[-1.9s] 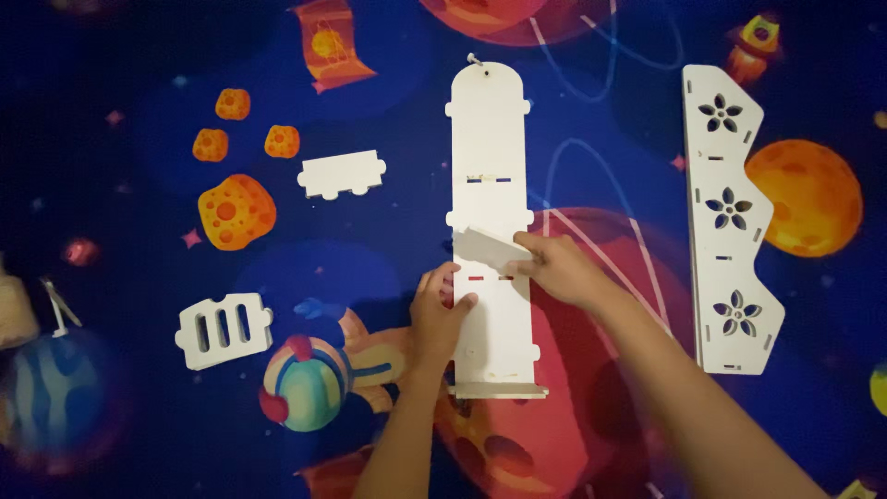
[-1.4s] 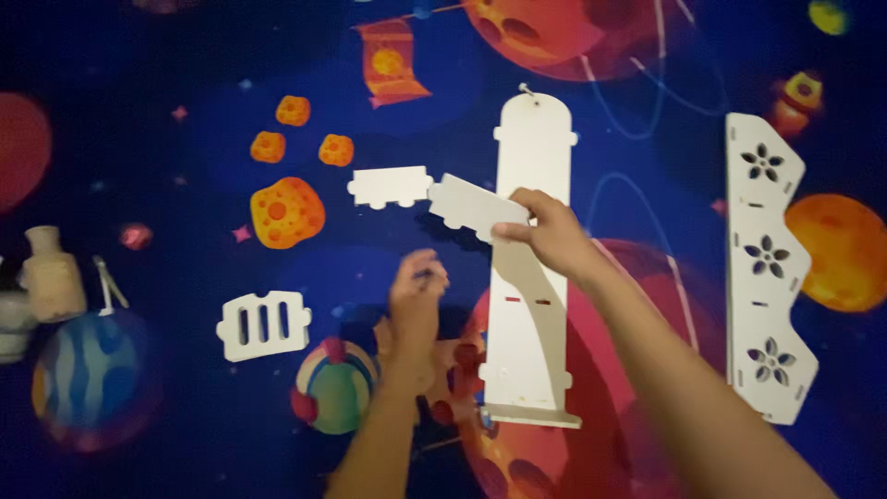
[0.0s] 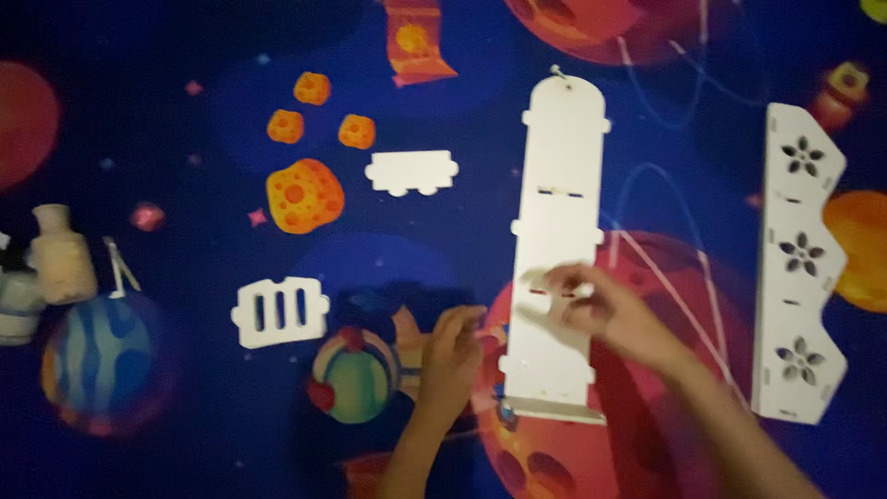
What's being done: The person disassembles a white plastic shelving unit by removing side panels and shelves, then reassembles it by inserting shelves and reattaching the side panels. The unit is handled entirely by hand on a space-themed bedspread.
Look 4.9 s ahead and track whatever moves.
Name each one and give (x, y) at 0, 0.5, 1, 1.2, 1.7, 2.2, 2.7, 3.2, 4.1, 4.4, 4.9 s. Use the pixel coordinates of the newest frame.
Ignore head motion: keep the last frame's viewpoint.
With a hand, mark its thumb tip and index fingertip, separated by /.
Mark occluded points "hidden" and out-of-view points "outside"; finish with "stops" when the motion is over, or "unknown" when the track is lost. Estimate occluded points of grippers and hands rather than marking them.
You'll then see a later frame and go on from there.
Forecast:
long white back panel with rounded top: (557, 243) (564, 235) (562, 205) (562, 201) (561, 206) (559, 204) (563, 203) (565, 206) (579, 218) stops
small white tabbed shelf: (553, 410) (546, 391) (542, 354) (534, 347) (532, 350) (530, 348) (535, 353) (535, 355) (543, 356) (541, 355) (565, 331)
left hand: (473, 345)/(480, 310) (522, 399)/(519, 361) (518, 366)/(515, 342) (517, 362)/(513, 338) (521, 359)/(511, 340) (515, 362)/(511, 344) (512, 360)/(511, 342) (507, 361)/(512, 340) (527, 358)/(521, 349) (526, 360)/(520, 347) (526, 356)/(516, 343)
right hand: (561, 319)/(549, 282) (560, 405)/(553, 390) (551, 382)/(550, 349) (541, 362)/(536, 346) (542, 369)/(539, 356) (543, 378)/(547, 374) (537, 371)/(538, 360) (538, 366)/(523, 339) (572, 367)/(576, 358) (571, 371)/(575, 359) (586, 350)/(575, 323)

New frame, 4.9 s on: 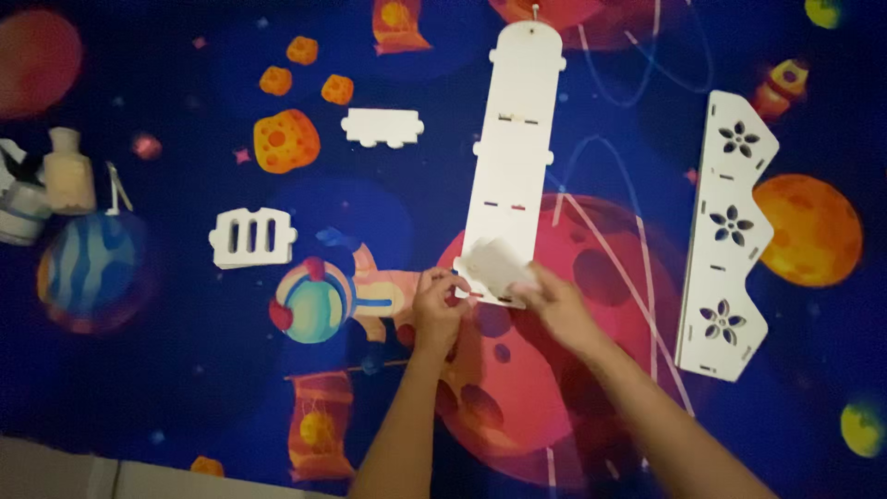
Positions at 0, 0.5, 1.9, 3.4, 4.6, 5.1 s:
long white back panel with rounded top: (513, 162) (493, 181) (509, 148) (481, 141) (509, 170) (545, 204)
small white tabbed shelf: (499, 268) (432, 141) (386, 128) stops
small screw with white anchor: (535, 11) (535, 11) (535, 11) (290, 152) (278, 151) (278, 151)
left hand: (475, 305)/(466, 291) (385, 206)/(387, 193) (504, 62)/(509, 23) (267, 170)/(268, 158) (474, 230)/(461, 219) (514, 259)/(507, 248)
right hand: (517, 286)/(512, 265) (459, 152)/(464, 132) (558, 36)/(562, 29) (285, 155)/(294, 148) (531, 238)/(540, 243) (574, 266)/(577, 260)

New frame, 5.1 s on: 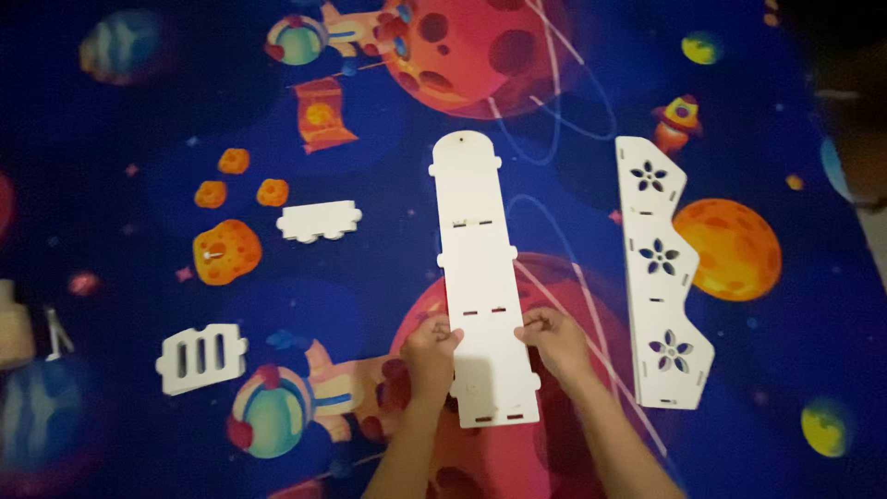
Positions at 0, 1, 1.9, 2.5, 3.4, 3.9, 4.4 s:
long white back panel with rounded top: (480, 277) (528, 259) (565, 306) (565, 306) (565, 306) (538, 271) (488, 275)
left hand: (460, 333)/(452, 323) (503, 315)/(491, 296) (534, 422)/(532, 370) outside (503, 302)/(504, 289) (513, 297)/(502, 295) (467, 310)/(457, 309)
right hand: (520, 330)/(522, 322) (555, 315)/(567, 314) outside outside (653, 296)/(645, 290) (571, 279)/(579, 282) (517, 293)/(523, 293)

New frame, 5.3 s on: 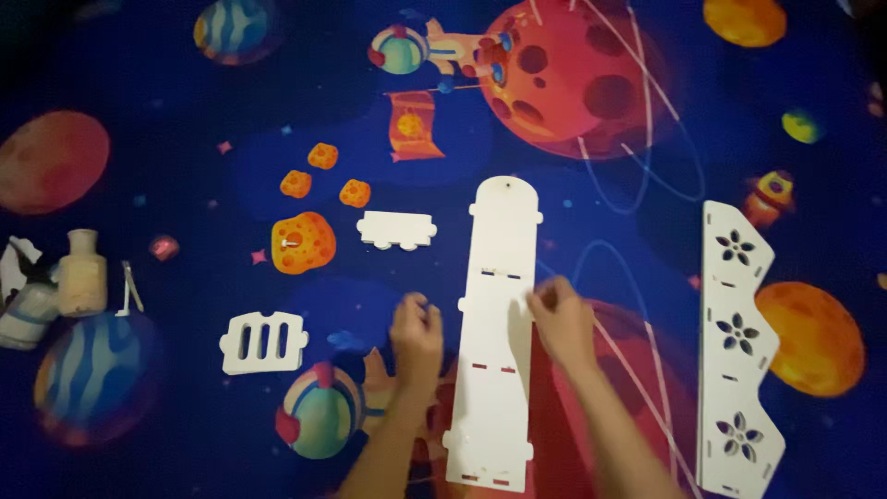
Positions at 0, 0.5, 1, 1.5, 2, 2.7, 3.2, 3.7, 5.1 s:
small white tabbed shelf: (396, 229) (397, 224) (402, 217) (534, 242) (503, 257) stops
left hand: (432, 310)/(424, 302) (389, 276)/(385, 260) (397, 276)/(384, 254) (457, 282)/(456, 273) (497, 287)/(465, 279) (489, 282)/(473, 277) (486, 282)/(476, 277) (485, 284)/(477, 277) (489, 274)/(490, 268)
right hand: (530, 294)/(542, 296) (400, 251)/(400, 199) (406, 243)/(408, 197) (527, 246)/(531, 240) (515, 264)/(512, 252) (516, 265)/(508, 252) stops

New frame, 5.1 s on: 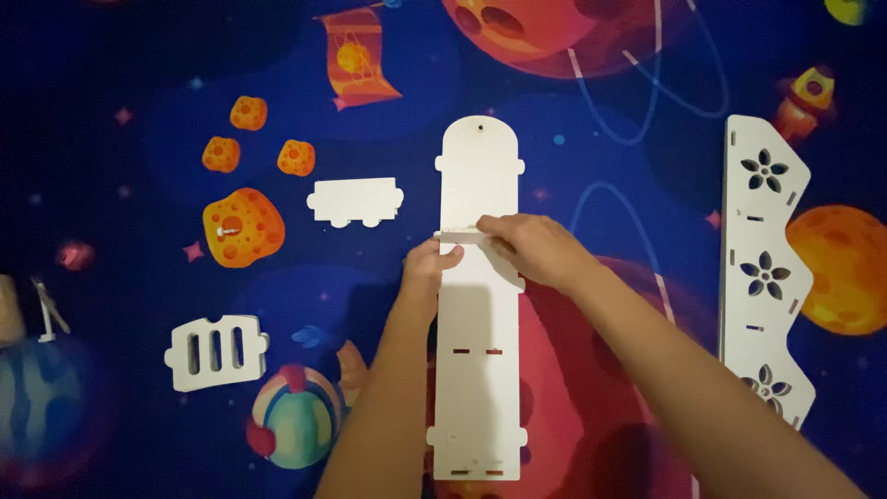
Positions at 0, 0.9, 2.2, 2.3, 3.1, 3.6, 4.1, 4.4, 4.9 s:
long white back panel with rounded top: (478, 301) (474, 302) (480, 303) (480, 303) (480, 303) (480, 303) (487, 281) (488, 269) (486, 259)
small white tabbed shelf: (355, 200) (355, 200) (355, 200) (355, 200) (345, 196) (465, 285) (485, 329) (487, 316) (484, 303)
left hand: (463, 246)/(464, 237) (451, 234)/(461, 242) (382, 227)/(373, 226) (336, 233)/(333, 230) (356, 258)/(318, 223) (424, 341)/(422, 331) (456, 334)/(455, 329) (460, 321)/(464, 306) (454, 312)/(462, 297)
right hand: (491, 244)/(483, 230) (491, 245)/(473, 232) (445, 225)/(442, 183) (408, 219)/(402, 179) (357, 218)/(342, 172) (477, 295)/(475, 282) (503, 336)/(497, 318) (504, 321)/(495, 301) (500, 308)/(491, 290)

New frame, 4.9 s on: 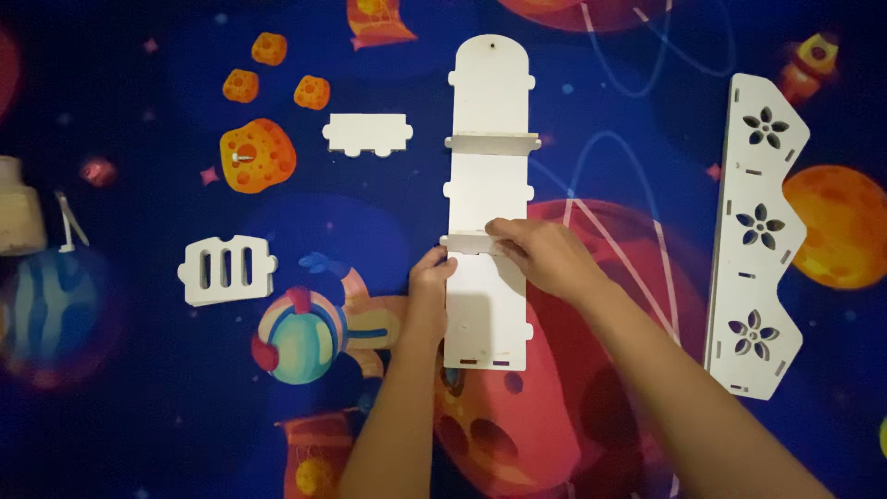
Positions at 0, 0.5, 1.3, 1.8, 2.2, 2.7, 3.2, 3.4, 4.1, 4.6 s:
small white tabbed shelf: (484, 244) (486, 247) (483, 248) (485, 251) (484, 248) (481, 249) (479, 250) (477, 261) stops
small white tabbed shelf: (367, 132) (367, 132) (367, 132) (367, 132) (367, 132) (367, 132) (367, 132) (367, 132) (349, 134) (354, 139)
left hand: (454, 260)/(463, 248) (447, 235)/(472, 248) (469, 236)/(477, 244) (475, 242)/(478, 248) (471, 240)/(473, 245) (468, 241)/(470, 247) (463, 242)/(471, 248) (472, 248)/(480, 257) (379, 182)/(364, 170) (384, 192)/(375, 189)
right hand: (499, 249)/(492, 230) (505, 256)/(491, 235) (500, 260)/(492, 236) (506, 262)/(504, 251) (498, 263)/(499, 250) (485, 265)/(498, 248) (481, 280)/(484, 239) (483, 270)/(480, 218) (372, 162)/(359, 108) (377, 155)/(372, 120)

